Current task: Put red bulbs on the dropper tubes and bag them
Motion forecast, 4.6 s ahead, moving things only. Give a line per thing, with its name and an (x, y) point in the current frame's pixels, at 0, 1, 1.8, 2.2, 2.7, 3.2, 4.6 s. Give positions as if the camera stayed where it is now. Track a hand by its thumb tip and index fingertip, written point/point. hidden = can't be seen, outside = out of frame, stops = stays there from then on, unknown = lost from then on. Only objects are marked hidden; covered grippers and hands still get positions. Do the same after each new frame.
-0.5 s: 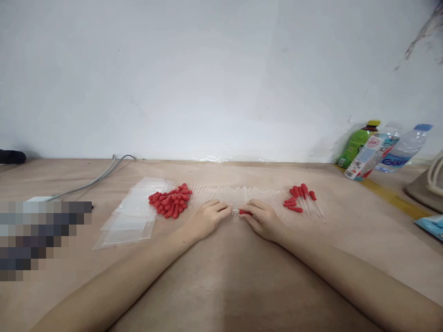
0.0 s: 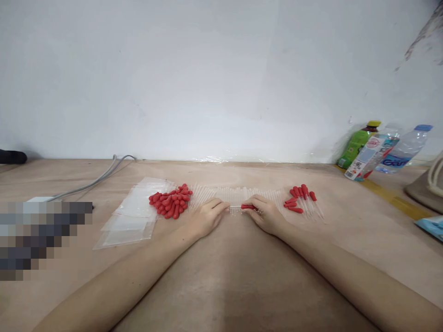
red rubber bulb: (247, 207) (246, 205) (304, 178) (310, 195) stops
clear dropper tube: (232, 207) (232, 209) (308, 199) (318, 210) stops
red rubber bulb: (290, 200) (290, 200) (290, 200) (290, 200) (290, 199) (260, 187) (247, 203)
left hand: (228, 211)/(230, 207) (229, 212)/(234, 208) (223, 208)/(223, 203) (224, 208)/(224, 202) (224, 208)/(224, 203) (223, 207)/(223, 205) (220, 204)/(221, 206)
right hand: (246, 209)/(242, 209) (243, 210)/(243, 201) (298, 181)/(301, 181) (300, 183)/(305, 185) (292, 198)/(290, 203) (262, 190)/(260, 188) (247, 207)/(242, 204)

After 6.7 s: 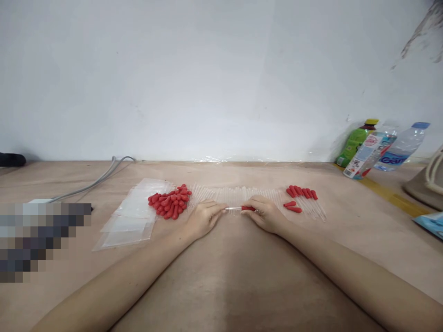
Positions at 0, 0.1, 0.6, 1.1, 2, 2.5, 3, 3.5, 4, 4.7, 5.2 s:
red rubber bulb: (248, 208) (247, 210) (244, 212) (246, 208) (245, 209) (246, 209) (243, 211) (247, 202) (300, 175) (302, 183) (303, 191)
clear dropper tube: (232, 209) (232, 210) (229, 212) (230, 210) (230, 211) (230, 212) (227, 213) (231, 208) (304, 197) (307, 202) (310, 207)
red rubber bulb: (290, 204) (290, 204) (290, 204) (290, 204) (290, 204) (290, 204) (290, 204) (290, 204) (290, 204) (288, 201) (244, 205)
left hand: (224, 212)/(231, 207) (225, 212)/(231, 208) (222, 213)/(232, 211) (222, 212)/(231, 209) (220, 212)/(231, 209) (223, 214)/(232, 210) (224, 215)/(233, 210) (228, 213)/(229, 204) (221, 208)/(221, 199) (220, 205)/(218, 198) (215, 201)/(212, 202)
right hand: (245, 211)/(242, 211) (245, 212)/(241, 213) (241, 215)/(238, 216) (242, 213)/(237, 210) (244, 208)/(238, 207) (245, 213)/(241, 211) (241, 214)/(238, 213) (248, 203)/(245, 197) (296, 180)/(298, 178) (290, 199)/(290, 201) (246, 208)/(241, 202)

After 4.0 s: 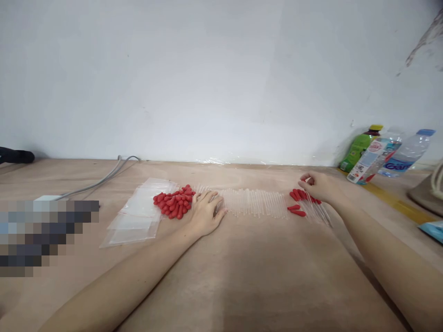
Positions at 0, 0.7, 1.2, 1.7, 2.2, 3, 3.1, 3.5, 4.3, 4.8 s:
red rubber bulb: (305, 179) (306, 187) (308, 194) stops
clear dropper tube: (309, 200) (312, 205) (315, 210) stops
red rubber bulb: (294, 207) (293, 204) (249, 206) (251, 209) (253, 208) (250, 209) (251, 209) (251, 212) (249, 215) (248, 213)
clear dropper tube: hidden hidden hidden hidden (218, 200) (235, 208) (235, 209) (236, 211) stops
left hand: (226, 209)/(225, 200) (224, 206)/(222, 199) (219, 201)/(216, 202) (220, 202)/(215, 201) (219, 201)/(221, 201) (231, 211)/(235, 210) (232, 211)/(235, 210) (230, 212)/(238, 211) (230, 216)/(237, 214) (233, 216)/(237, 214)
right hand: (300, 183)/(302, 182) (294, 202)/(293, 204) (250, 210)/(245, 204) (251, 211)/(246, 209) (252, 209)/(247, 208) (249, 212)/(242, 208) (249, 212)/(242, 209) (249, 213)/(244, 212) (245, 218)/(242, 217) (244, 216)/(240, 214)

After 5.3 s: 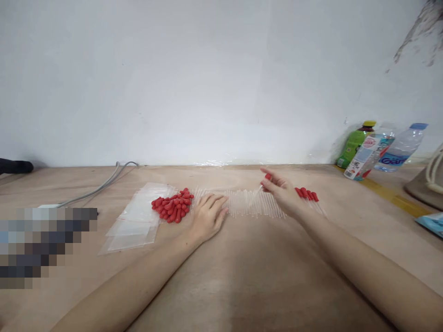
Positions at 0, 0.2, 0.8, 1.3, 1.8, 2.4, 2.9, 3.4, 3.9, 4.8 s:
red rubber bulb: (269, 177) (290, 174) (291, 188) (284, 195) stops
clear dropper tube: (262, 191) (288, 195) (290, 203) (291, 210) stops
red rubber bulb: (295, 210) (295, 210) (295, 210) (296, 210) (273, 198) (245, 208) (245, 209) (244, 214) (248, 209) (244, 213)
clear dropper tube: hidden hidden hidden (217, 197) (225, 201) (230, 206) (231, 210) stops
left hand: (226, 210)/(229, 199) (218, 205)/(220, 198) (217, 203)/(214, 203) (215, 199)/(213, 200) (221, 207)/(226, 203) (226, 211)/(232, 207) (223, 214)/(234, 209) (224, 216)/(236, 213) (228, 213)/(230, 210) (229, 214)/(233, 214)
right hand: (263, 181)/(261, 173) (284, 178)/(285, 173) (289, 195)/(290, 193) (292, 208)/(293, 209) (267, 183)/(270, 174) (245, 210)/(239, 208) (243, 212)/(238, 210) (243, 217)/(238, 216) (245, 211)/(245, 208) (241, 215)/(240, 214)

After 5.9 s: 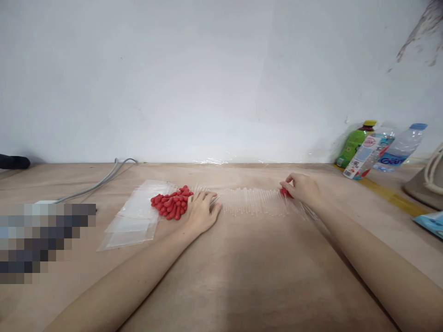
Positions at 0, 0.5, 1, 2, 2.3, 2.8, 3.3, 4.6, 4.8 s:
red rubber bulb: hidden hidden hidden (187, 183) (224, 197) (230, 206) (229, 208) (228, 215) (229, 215)
clear dropper tube: hidden hidden hidden (255, 203) (253, 202) (247, 205) (245, 210) (242, 215) (243, 216)
left hand: (220, 204)/(218, 197) (218, 205)/(214, 201) (194, 185)/(190, 186) (189, 182)/(190, 179) (221, 201)/(226, 197) (230, 209)/(227, 207) (232, 211)/(234, 207) (231, 215)/(235, 216) (232, 216)/(236, 219)
right hand: (283, 183)/(287, 184) (285, 200)/(289, 203) (282, 192)/(288, 197) (260, 207)/(256, 205) (260, 207)/(253, 206) (252, 209)/(248, 208) (248, 214)/(245, 213) (246, 217)/(241, 216) (247, 217)/(241, 217)

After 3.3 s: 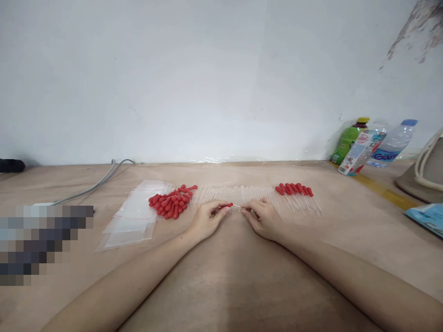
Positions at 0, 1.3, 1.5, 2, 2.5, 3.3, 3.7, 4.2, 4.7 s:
red rubber bulb: (226, 206) (225, 213) (226, 213) (224, 215) (224, 214) (223, 212) (222, 211) (222, 216) (222, 219)
clear dropper tube: (242, 207) (239, 212) (240, 213) (239, 213) (240, 213) (239, 212) (238, 210) (238, 215) (239, 218)
left hand: (229, 209)/(231, 205) (229, 212)/(232, 214) (230, 214)/(233, 216) (232, 217)/(233, 214) (231, 219)/(232, 201) (230, 217)/(232, 203) (229, 213)/(231, 211) (232, 219)/(234, 217) (233, 222)/(233, 222)
right hand: (245, 211)/(242, 210) (243, 215)/(238, 214) (243, 215)/(238, 215) (244, 214)/(240, 215) (245, 213)/(241, 217) (243, 214)/(240, 214) (246, 213)/(243, 213) (244, 215)/(243, 219) (242, 218)/(245, 224)

